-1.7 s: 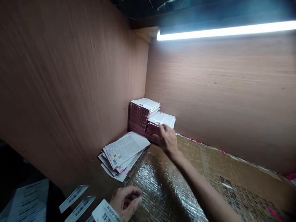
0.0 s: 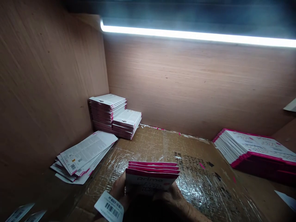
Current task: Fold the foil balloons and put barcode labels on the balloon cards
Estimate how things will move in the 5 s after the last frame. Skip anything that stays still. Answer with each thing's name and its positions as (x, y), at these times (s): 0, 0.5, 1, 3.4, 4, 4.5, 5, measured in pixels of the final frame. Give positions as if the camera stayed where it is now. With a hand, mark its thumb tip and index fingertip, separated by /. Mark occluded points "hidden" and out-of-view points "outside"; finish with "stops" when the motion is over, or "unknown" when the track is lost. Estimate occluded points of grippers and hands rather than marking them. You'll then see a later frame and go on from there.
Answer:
bundle of pink and white balloon cards: (152, 178) (129, 177) (141, 160) (197, 181) (195, 189) (175, 183) (174, 183)
single pink and white balloon card: hidden (128, 117) (160, 130) hidden hidden hidden hidden
white paper strip: hidden hidden hidden outside (222, 174) (178, 175) (174, 174)
white barcode label: (110, 208) (85, 202) (105, 186) (169, 185) (156, 189) (137, 190) (138, 188)
left hand: (141, 183)/(141, 172) (120, 176)/(120, 170) (137, 163)/(133, 156) (202, 179)/(184, 173) (195, 184)/(185, 176) (172, 178)/(167, 171) (171, 178)/(166, 170)
right hand: (153, 199)/(149, 180) (131, 129)/(131, 123) (176, 129)/(171, 129) outside (246, 180)/(230, 179) (186, 175)/(190, 179) (185, 171)/(192, 177)

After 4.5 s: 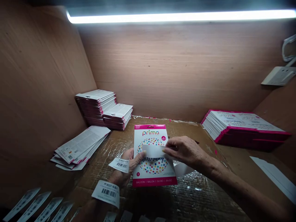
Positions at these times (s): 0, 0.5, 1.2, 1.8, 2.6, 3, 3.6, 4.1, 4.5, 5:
bundle of pink and white balloon cards: (153, 157) (153, 157) (152, 153) (159, 157) (189, 158) (175, 159) (171, 160) (167, 165) stops
white paper strip: (156, 151) (155, 151) (156, 151) (161, 157) (166, 144) (152, 141) (163, 157) (162, 162) (163, 163) (164, 163)
white barcode label: (120, 165) (121, 164) (115, 171) (123, 176) (130, 166) (128, 166) (129, 163) (129, 168) (129, 171) (132, 170)
white barcode label: (107, 192) (109, 190) (105, 198) (110, 198) (117, 197) (121, 197) (117, 190) (118, 196) (119, 200) (121, 199)
left hand: (148, 152)/(149, 149) (149, 153)/(149, 149) (147, 153)/(143, 150) (153, 156)/(148, 151) (160, 148)/(161, 150) (158, 149)/(156, 151) (156, 148)/(160, 149) (159, 154)/(159, 150) (159, 154)/(158, 151) (161, 158)/(158, 153)
right hand: (164, 150)/(168, 153) (165, 148)/(171, 152) (174, 151)/(175, 150) (174, 159)/(170, 156) (202, 158)/(193, 150) (185, 157)/(178, 151) (178, 160)/(174, 153) (174, 164)/(168, 156) (175, 166)/(169, 156) (172, 167)/(167, 158)

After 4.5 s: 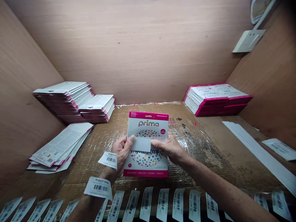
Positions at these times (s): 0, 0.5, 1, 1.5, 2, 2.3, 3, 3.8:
bundle of pink and white balloon cards: (147, 146) (146, 145) (142, 129) (138, 129) (137, 136) (136, 136) (139, 137) (180, 107)
white paper strip: (142, 144) (144, 144) (142, 131) (138, 133) (136, 136) (136, 135) (138, 133) hidden
white barcode label: (108, 160) (111, 158) (118, 154) (118, 163) (135, 136) (135, 136) hidden hidden
white barcode label: (99, 187) (100, 187) (115, 181) (106, 181) (99, 188) (104, 186) (109, 171) hidden
left hand: (137, 137)/(139, 135) (140, 141)/(139, 137) (134, 130)/(133, 130) (129, 131)/(129, 132) (127, 133)/(128, 132) (128, 133)/(128, 133) (140, 131)/(136, 129) unknown
right hand: (153, 145)/(149, 137) (151, 146)/(148, 140) (154, 144)/(149, 142) (132, 158)/(133, 162) (141, 136)/(148, 144) (139, 133)/(148, 142) (143, 131)/(148, 127) (176, 116)/(177, 111)

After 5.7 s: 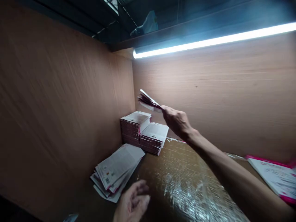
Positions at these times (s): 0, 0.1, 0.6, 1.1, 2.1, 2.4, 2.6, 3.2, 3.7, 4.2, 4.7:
bundle of pink and white balloon cards: (150, 102) (162, 110) outside outside hidden hidden hidden outside outside outside outside
left hand: (145, 194)/(144, 181) (148, 187)/(140, 171) outside/(208, 221) outside/(206, 219) unknown
right hand: (166, 113)/(162, 110) (180, 121)/(176, 121) outside/(234, 192) outside/(230, 199) outside unknown

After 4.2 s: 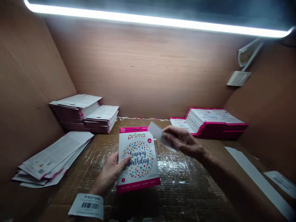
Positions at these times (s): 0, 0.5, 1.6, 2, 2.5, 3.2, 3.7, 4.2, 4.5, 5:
white barcode label: (87, 206) (82, 210) (91, 216) (81, 214) (81, 219) (91, 208) (87, 208) (96, 203) (106, 195) (140, 156)
bundle of pink and white balloon cards: (137, 159) (134, 161) (143, 158) (146, 161) (147, 157) (146, 161) (144, 163) (141, 154) (138, 144) (139, 156)
white paper strip: (161, 135) (127, 155) (147, 158) (147, 162) (150, 155) (149, 160) (148, 164) (141, 159) (138, 150) (137, 158)
left hand: (134, 156)/(133, 154) (131, 159)/(131, 156) (135, 161)/(134, 156) (129, 156)/(132, 155) (113, 151)/(133, 152) (134, 153)/(137, 154) (136, 157)/(137, 159) (135, 151)/(135, 150) (134, 144)/(133, 144) (133, 153)/(134, 151)
right hand: (165, 135)/(164, 138) (138, 153)/(142, 156) (152, 157)/(150, 154) (156, 159)/(152, 157) (154, 155)/(151, 156) (153, 159)/(152, 161) (151, 162)/(149, 162) (151, 160)/(152, 152) (118, 203)/(117, 206) (147, 156)/(151, 162)

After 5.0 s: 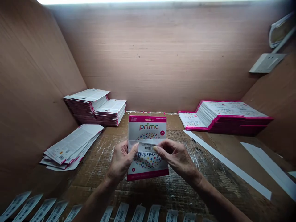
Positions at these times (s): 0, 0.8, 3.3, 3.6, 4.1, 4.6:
bundle of pink and white balloon cards: (148, 147) (146, 147) (190, 119) stops
bundle of pink and white balloon cards: hidden hidden (83, 79) (129, 145) (154, 149) (148, 144)
right hand: (156, 148)/(159, 153) (152, 141)/(160, 139) (103, 88)/(101, 90) (144, 131)/(142, 136) (155, 164)/(156, 151) (183, 134)/(181, 138)

